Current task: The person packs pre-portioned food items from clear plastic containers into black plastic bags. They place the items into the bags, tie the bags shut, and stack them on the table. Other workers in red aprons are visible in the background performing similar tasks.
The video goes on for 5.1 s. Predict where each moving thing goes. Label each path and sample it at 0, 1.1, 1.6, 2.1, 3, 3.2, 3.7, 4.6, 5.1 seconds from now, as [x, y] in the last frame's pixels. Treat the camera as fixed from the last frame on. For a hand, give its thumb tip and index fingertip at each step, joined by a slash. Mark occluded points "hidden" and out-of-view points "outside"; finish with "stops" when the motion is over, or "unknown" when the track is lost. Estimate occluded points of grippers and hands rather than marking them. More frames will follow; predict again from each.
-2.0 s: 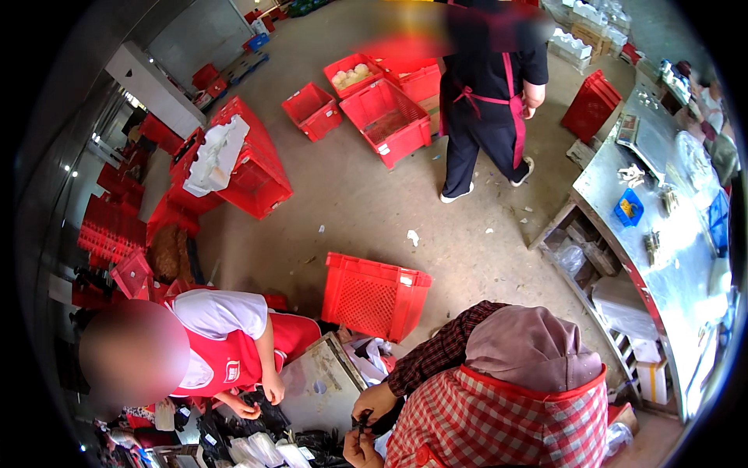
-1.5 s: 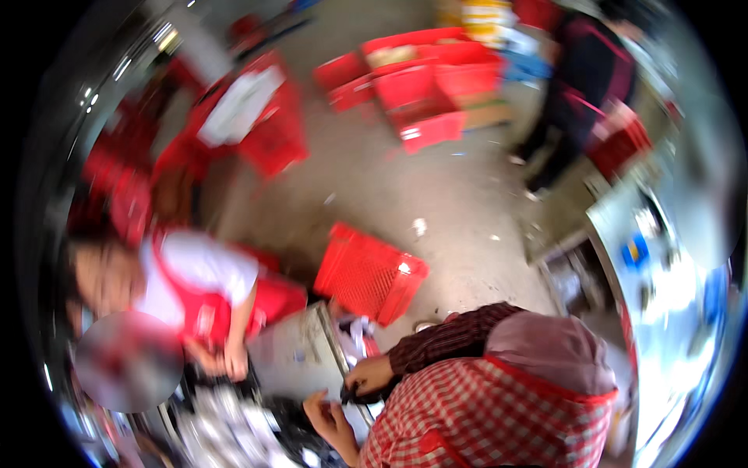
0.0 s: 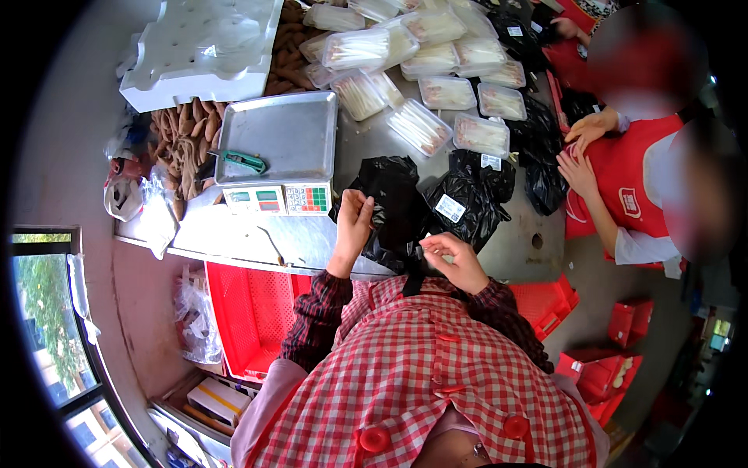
black plastic bag with white label: [387, 199] [385, 203] [523, 193] [466, 208] [346, 229] [341, 217] [409, 132] [440, 148] [439, 181]
clear plastic container of white stalks: [482, 135] [482, 135] [482, 135] [482, 135] [482, 135] [483, 137] [538, 188] [492, 178] [480, 195]
left hand: [372, 199]/[365, 202] [390, 252]/[385, 234] [424, 215]/[417, 199] [394, 212]/[392, 199] [322, 266]/[321, 246] [321, 249]/[316, 233] [388, 146]/[376, 146] [435, 186]/[423, 170] [390, 186]/[390, 180]
right hand: [429, 255]/[425, 244] [443, 219]/[429, 212] [505, 218]/[508, 196] [504, 223]/[500, 202] [469, 137]/[478, 122] [475, 142]/[482, 124] [526, 175]/[506, 156] [468, 184]/[463, 170] [523, 190]/[523, 181]

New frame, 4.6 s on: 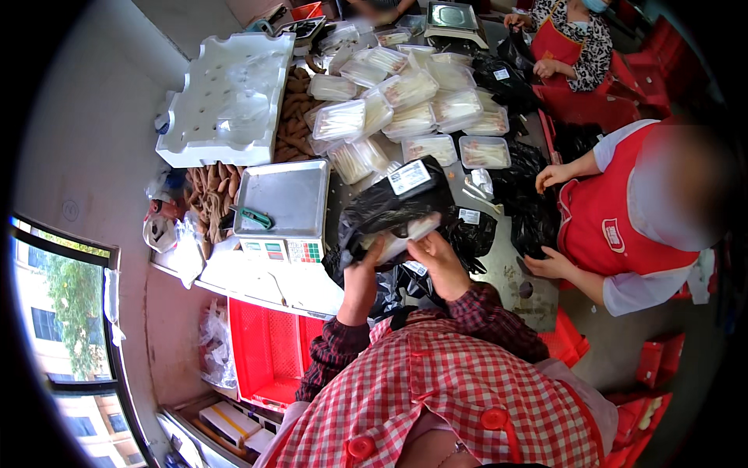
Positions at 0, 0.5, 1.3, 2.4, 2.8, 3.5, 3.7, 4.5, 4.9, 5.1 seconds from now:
black plastic bag with white label: [392, 211] [395, 239] [434, 254] [439, 256] [436, 267] [449, 256] [425, 265] [494, 192] [495, 199] [495, 199]
clear plastic container of white stalks: [403, 238] [408, 252] hidden hidden hidden hidden hidden hidden hidden hidden
left hand: [385, 244]/[379, 230] [363, 243]/[366, 238] [429, 276]/[434, 256] [424, 266]/[430, 265] [434, 251]/[443, 238] [429, 284]/[416, 282] [440, 289]/[431, 284] [367, 281]/[356, 271] [373, 284]/[369, 282] [371, 286]/[368, 286]
right hand: [415, 241]/[417, 228] [471, 244]/[471, 235] [446, 268]/[436, 270] [470, 236]/[488, 209] [444, 255]/[456, 219] [490, 231]/[481, 218] [437, 284]/[432, 262] [479, 223]/[485, 208] [408, 271]/[406, 256] [394, 264]/[392, 247]

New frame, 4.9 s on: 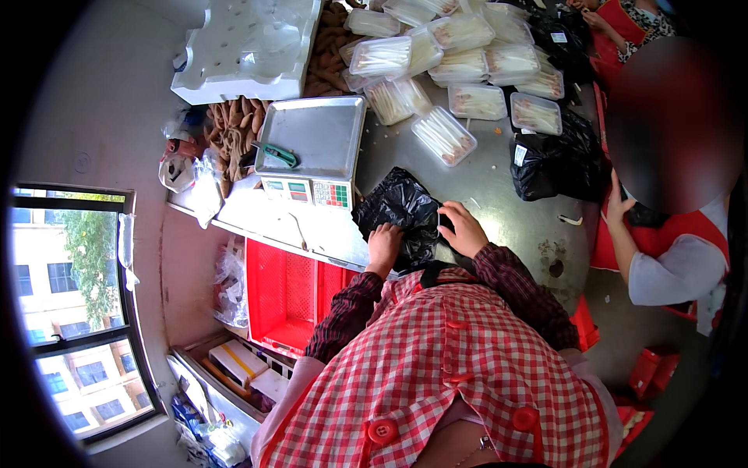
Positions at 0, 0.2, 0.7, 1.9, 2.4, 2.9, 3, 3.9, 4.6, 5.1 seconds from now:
clear plastic container of white stalks: [443, 136] [443, 136] [443, 136] [443, 136] [443, 136] [443, 133] [440, 136] [444, 207] [435, 207] hidden
black plastic bag with white label: [401, 211] [397, 209] [348, 218] [431, 238] [442, 206] [408, 203] [391, 203] [456, 188] [454, 240] [464, 245]
left hand: [400, 234]/[396, 232] [398, 237]/[394, 237] [315, 213]/[323, 219] [416, 221]/[402, 203] [365, 210]/[352, 197] [351, 217]/[356, 215] [335, 220]/[339, 214] [403, 218]/[404, 199] [411, 205]/[413, 199] [352, 189]/[361, 197]
right hand: [441, 228]/[441, 211] [426, 217]/[426, 199] [433, 239]/[426, 214] [428, 205]/[422, 201] [471, 198]/[473, 197] [445, 149]/[456, 140] [450, 143]/[467, 129] [470, 202]/[451, 199] [466, 192]/[481, 180] [494, 186]/[487, 186]

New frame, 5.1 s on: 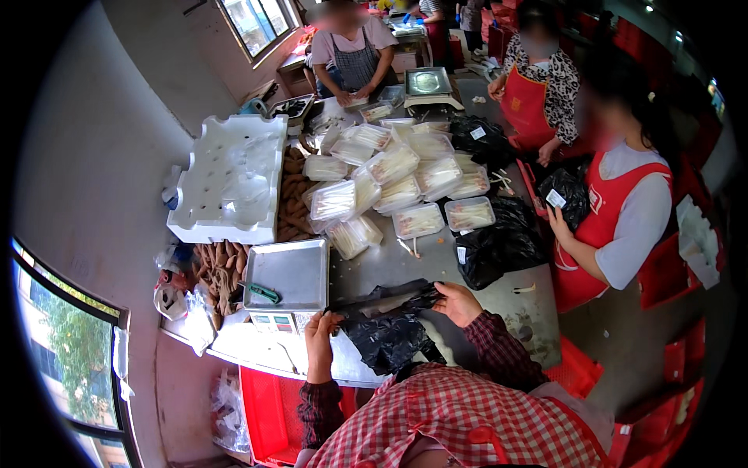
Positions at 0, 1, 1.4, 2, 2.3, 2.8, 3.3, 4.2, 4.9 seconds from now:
black plastic bag with white label: [389, 322] [405, 339] [410, 344] [404, 341] [408, 328] [409, 332] [413, 332] [485, 297] hidden
left hand: [326, 313]/[334, 318] [399, 344]/[402, 320] [405, 334]/[412, 324] [400, 343]/[402, 345] [396, 340]/[395, 345] [408, 332]/[411, 318] [403, 355]/[403, 352] [381, 338]/[377, 341] [383, 351]/[379, 344]
right hand: [438, 286]/[433, 287] [404, 340]/[404, 340] [413, 344]/[415, 342] [422, 316]/[416, 318] [429, 315]/[427, 288] [409, 328]/[409, 300] [437, 304]/[438, 301] [461, 323]/[463, 305] [411, 315]/[409, 311]

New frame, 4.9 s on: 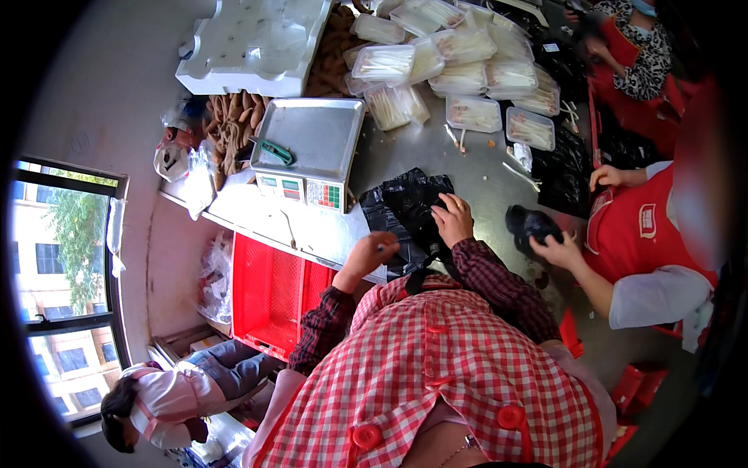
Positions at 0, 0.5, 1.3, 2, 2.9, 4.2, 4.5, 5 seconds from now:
empty black plastic bag: [411, 208] [415, 221] [352, 174] [391, 180] [422, 212] [373, 211] [357, 241] [225, 169]
empty black plastic bag: hidden hidden [466, 196] [488, 173] [488, 173] [488, 173] [476, 183] [479, 196]
left hand: [397, 247]/[393, 237] [409, 234]/[409, 229] [320, 189]/[326, 181] [353, 202]/[352, 182] [357, 202]/[347, 193] [314, 228]/[312, 216] [295, 250]/[304, 245] [237, 167]/[232, 161]
right hand: [436, 214]/[435, 208] [424, 223]/[425, 200] [427, 243]/[421, 228] [449, 193]/[427, 194] [457, 192]/[468, 192] [445, 235]/[443, 206] [475, 208]/[481, 201] [498, 200]/[496, 193]

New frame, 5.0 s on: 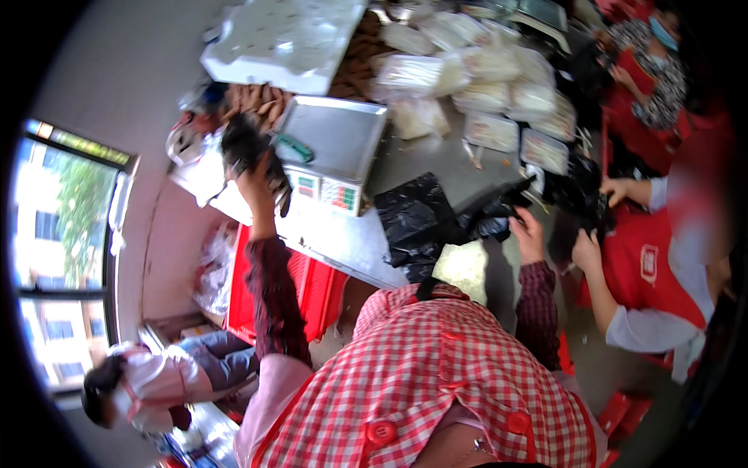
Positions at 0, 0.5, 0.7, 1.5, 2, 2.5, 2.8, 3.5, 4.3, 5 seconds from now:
empty black plastic bag: [252, 154] [311, 144] stops
empty black plastic bag: [493, 213] [475, 219] [456, 236] [441, 235] [389, 147] [318, 135] stops
black plastic bag with white label: hidden hidden hidden hidden [427, 233] [445, 197] [459, 213] [432, 177] [441, 217] [394, 218]
left hand: [260, 155]/[256, 148] [459, 250]/[468, 207] [430, 242]/[443, 225] [412, 239]/[424, 222] [335, 149]/[336, 142] [427, 212]/[432, 206] [413, 196]/[439, 209] [433, 209]/[430, 192] [389, 196]/[381, 188] [361, 200]/[368, 194]
right hand: [511, 219]/[509, 212] [471, 230]/[477, 227] [460, 230]/[467, 211] [472, 222]/[481, 196] [446, 266]/[444, 256] [468, 218]/[461, 215] [480, 228]/[472, 207] [488, 199]/[475, 202] [503, 206]/[505, 211] [487, 145]/[481, 155]

